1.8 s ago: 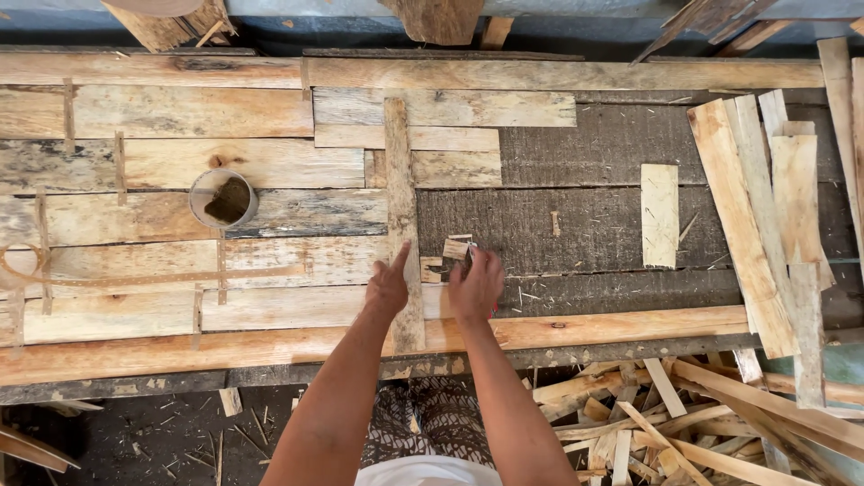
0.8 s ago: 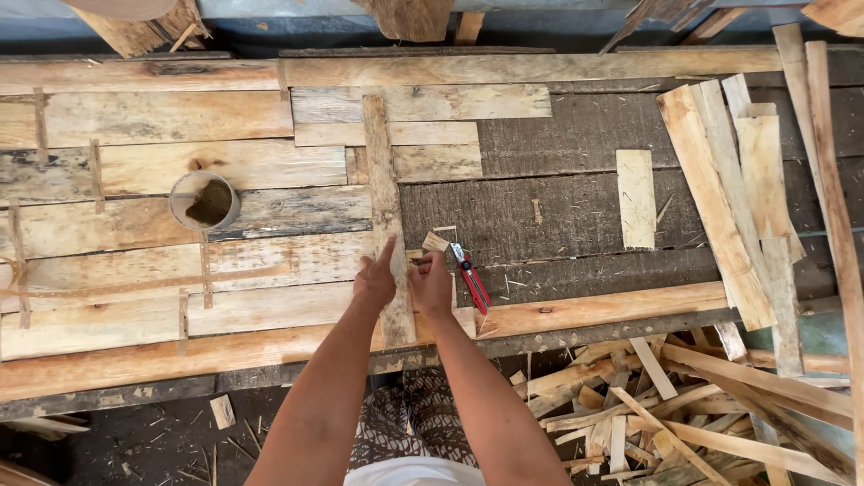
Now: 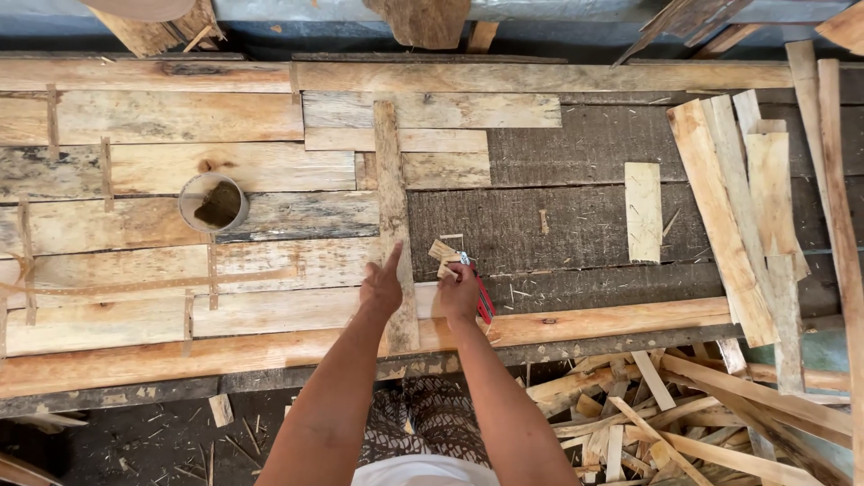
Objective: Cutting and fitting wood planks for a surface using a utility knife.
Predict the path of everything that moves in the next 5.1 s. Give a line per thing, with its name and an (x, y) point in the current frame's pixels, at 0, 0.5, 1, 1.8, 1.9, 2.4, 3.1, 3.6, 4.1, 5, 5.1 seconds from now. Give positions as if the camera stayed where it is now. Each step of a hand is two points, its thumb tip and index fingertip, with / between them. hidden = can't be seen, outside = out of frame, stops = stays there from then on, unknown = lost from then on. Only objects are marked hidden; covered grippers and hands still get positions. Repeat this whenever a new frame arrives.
red utility knife: (481, 296) (481, 296) (481, 296) (481, 296) (481, 296) (474, 310) (479, 330) (490, 350) (560, 335) (686, 278) (677, 278)
long narrow wooden straightedge: (394, 224) (393, 226) (393, 225) (371, 222) (356, 222) (329, 247) (331, 253) (327, 259) stops
small wood offcuts: (445, 261) (434, 252) (434, 252) (447, 312) (441, 348) hidden hidden hidden hidden hidden hidden
left hand: (392, 286)/(397, 239) (387, 287)/(394, 241) (387, 287)/(395, 240) (371, 278)/(370, 266) (358, 283)/(356, 270) (351, 319)/(327, 290) (376, 350)/(369, 319) (383, 344)/(377, 321) (428, 310)/(419, 318) (511, 290)/(491, 261) (510, 291)/(491, 262)
right hand: (448, 273)/(447, 267) (437, 263)/(438, 226) (436, 265)/(437, 245) (441, 311)/(443, 304) (436, 345)/(434, 337) (470, 307)/(483, 284) (487, 318)/(493, 308) (493, 337)/(499, 325) (525, 318)/(534, 323) (619, 282)/(629, 267) (612, 288)/(625, 268)

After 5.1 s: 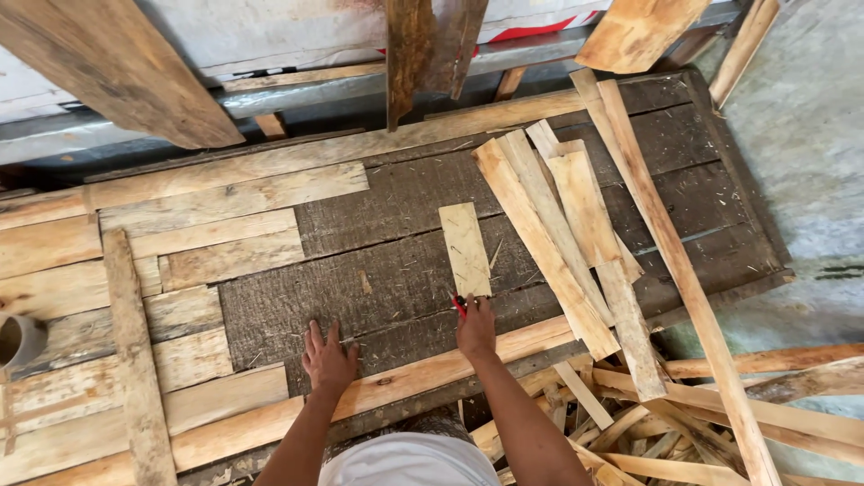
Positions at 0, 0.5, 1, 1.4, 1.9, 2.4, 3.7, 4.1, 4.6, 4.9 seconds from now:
red utility knife: (458, 305) (450, 302) (447, 304) (513, 270) (589, 227) (584, 226) (564, 247) (510, 254) (447, 262) (428, 256)
speckled tan plank: hidden hidden hidden hidden hidden (548, 220) (482, 254) (414, 270) (364, 287) (346, 285)
gray-stained notched plank: hidden hidden hidden hidden hidden (521, 218) (506, 233) stops
long pale plank: (556, 227) (556, 227) (556, 227) (556, 227) (549, 222) (541, 241) (575, 314) stops
long orange-toned plank: (547, 250) (547, 250) (547, 250) (547, 250) (547, 250) (524, 261) hidden hidden (525, 278) (525, 278)
left hand: (356, 345)/(334, 320) (353, 351)/(336, 319) (358, 344)/(336, 321) (433, 303)/(413, 279) (506, 271)/(496, 258) (508, 265)/(497, 260) (472, 259)/(470, 271) (410, 281)/(413, 296) (357, 300)/(368, 315) (319, 301)/(330, 318)
right hand: (461, 316)/(471, 293) (460, 315)/(470, 292) (457, 317)/(471, 293) (504, 282)/(508, 281) (558, 256)/(575, 247) (546, 254)/(559, 250) (535, 270)/(538, 273) (489, 276)/(496, 278) (443, 276)/(446, 269) (429, 271)/(432, 266)

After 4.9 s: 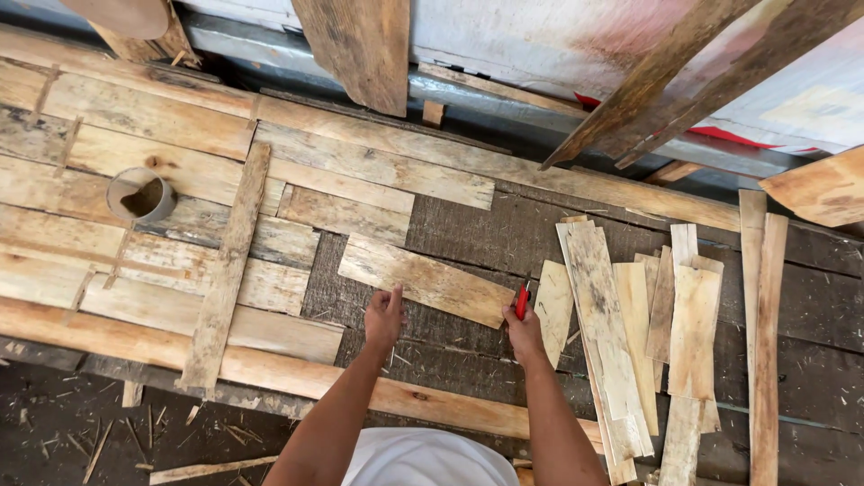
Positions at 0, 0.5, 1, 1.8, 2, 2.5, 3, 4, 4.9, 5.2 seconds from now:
red utility knife: (521, 300) (541, 301) (549, 290) (578, 281) (575, 279) (563, 298) (509, 301) (494, 294) (506, 291) (513, 295)
speckled tan plank: (427, 281) (429, 287) (453, 258) (488, 240) (486, 239) (472, 257) (414, 272) (402, 270) (405, 268) (414, 271)
left hand: (399, 286)/(400, 303) (398, 277)/(404, 285) (425, 266)/(435, 280) (441, 262)/(434, 247) (442, 267)/(435, 249) (424, 267)/(417, 267) (376, 293)/(360, 278) (377, 301)/(355, 276) (392, 284)/(392, 263) (406, 273)/(402, 265)
right hand: (505, 306)/(510, 303) (521, 306)/(520, 300) (526, 290)/(529, 285) (556, 280)/(563, 274) (555, 279)/(561, 272) (542, 298)/(552, 289) (488, 307)/(495, 298) (481, 301)/(483, 293) (491, 300)/(491, 289) (500, 302)/(500, 288)

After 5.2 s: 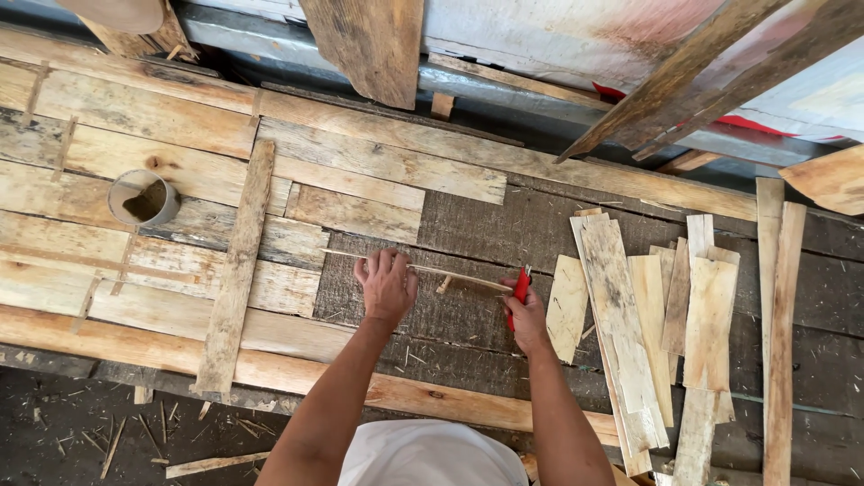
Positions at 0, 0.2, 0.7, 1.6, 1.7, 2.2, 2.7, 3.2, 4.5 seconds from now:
red utility knife: (520, 290) (524, 283) (569, 251) (577, 237) (578, 240) (586, 243) (604, 302) (642, 331) (594, 344)
speckled tan plank: (419, 269) (426, 270) (483, 233) (492, 223) (493, 223) (494, 223) (498, 229) stops
gray-stained notched plank: (618, 313) (618, 313) (618, 313) (618, 313) (618, 313) (618, 313) (621, 309) (612, 304) (529, 337)
long pale plank: (647, 428) (647, 428) (647, 428) (647, 428) (647, 428) (647, 428) (635, 419) (643, 420) (629, 331)
left hand: (411, 271)/(406, 263) (417, 265)/(409, 257) (438, 266)/(439, 230) (453, 265)/(448, 232) (454, 265)/(448, 231) (457, 266)/(451, 230) (465, 280)/(460, 245) (506, 323)/(506, 299) (502, 319)/(503, 318)
right hand: (507, 297)/(506, 283) (505, 288)/(510, 290) (553, 254)/(560, 249) (565, 240)/(570, 236) (566, 243)/(571, 237) (572, 246)/(578, 238) (597, 298)/(598, 297) (613, 334)/(646, 333) (582, 349)/(580, 352)

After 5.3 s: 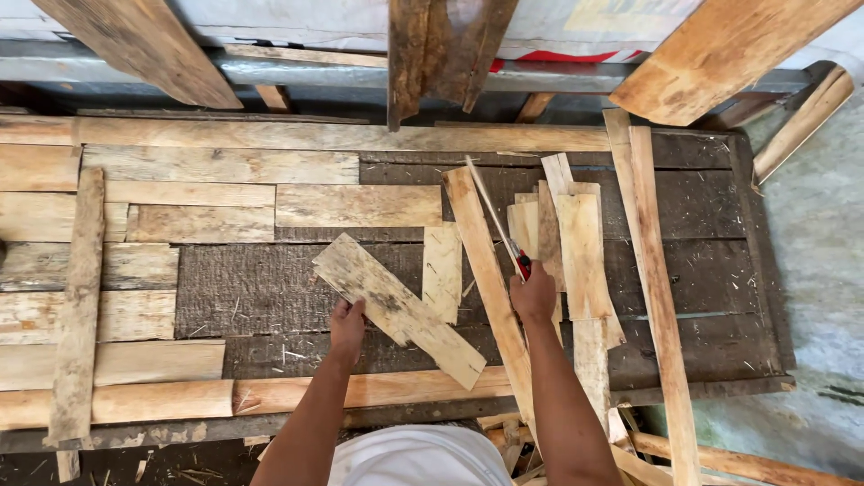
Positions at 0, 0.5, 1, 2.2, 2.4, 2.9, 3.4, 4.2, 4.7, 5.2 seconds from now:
red utility knife: (522, 265) (468, 289) (510, 291) (530, 280) (495, 283) (479, 232) (503, 243) (495, 234) (512, 167) (481, 176)
gray-stained notched plank: (400, 311) (374, 310) (386, 291) stops
long pale plank: (510, 250) (432, 330) (442, 327) stops
long orange-toned plank: (494, 294) (494, 294) (494, 294) (494, 294) (494, 294) (489, 265) (499, 286) (477, 285) stops
smooth yellowish plank: (524, 236) (524, 236) (533, 281) (506, 255) (464, 277) (423, 273) (409, 260) (401, 252) (413, 231) (410, 223)
left hand: (363, 298)/(365, 305) (347, 315)/(350, 319) (384, 303)/(379, 306) (449, 294)/(448, 289) (444, 273)/(443, 269) (400, 263)/(403, 276) (382, 248)/(389, 253) (375, 241)/(382, 240) (386, 225)/(394, 228) (384, 222)/(392, 225)
right hand: (511, 278)/(527, 270) (454, 298)/(471, 299) (497, 301)/(523, 283) (511, 276)/(511, 272) (476, 293)/(481, 290) (467, 246)/(501, 219) (494, 249)/(502, 250) (488, 239)/(496, 248) (514, 179)/(519, 160) (490, 185)/(486, 173)

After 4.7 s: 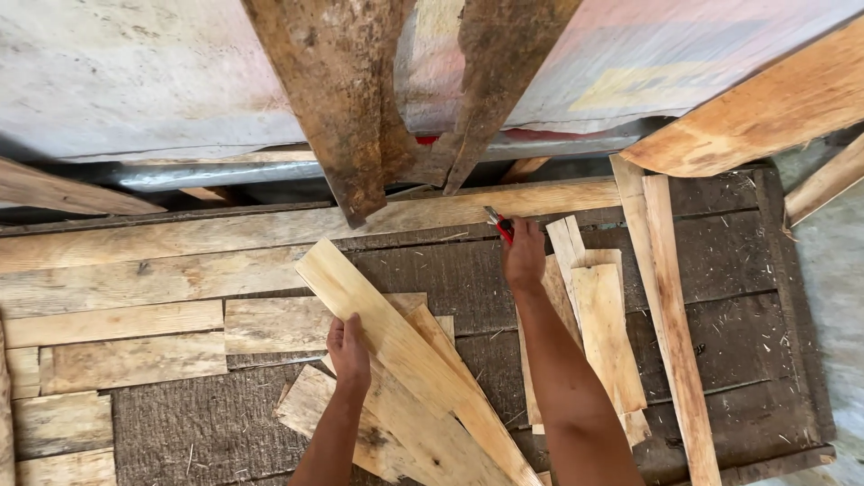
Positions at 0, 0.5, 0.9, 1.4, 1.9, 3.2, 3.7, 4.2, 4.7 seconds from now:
red utility knife: (502, 227) (466, 240) (449, 235) (446, 241) (453, 229) (447, 278) (492, 260) (483, 255) (482, 255)
smooth yellowish plank: (385, 331) (380, 322) (376, 313) (377, 310) (377, 303) (404, 342) (430, 246) (422, 244) (420, 244)
left hand: (353, 314)/(364, 314) (351, 311)/(361, 312) (346, 309)/(355, 317) (346, 307)/(354, 312) (346, 304)/(355, 305) (394, 293)/(393, 284) (395, 305)/(376, 273) stops
right hand: (506, 241)/(511, 218) (477, 249)/(471, 237) (462, 246)/(460, 230) (461, 245)/(458, 232) (450, 236)/(454, 232) (427, 289)/(428, 290) (474, 253)/(472, 256) (464, 250)/(462, 252) (462, 253)/(460, 253)

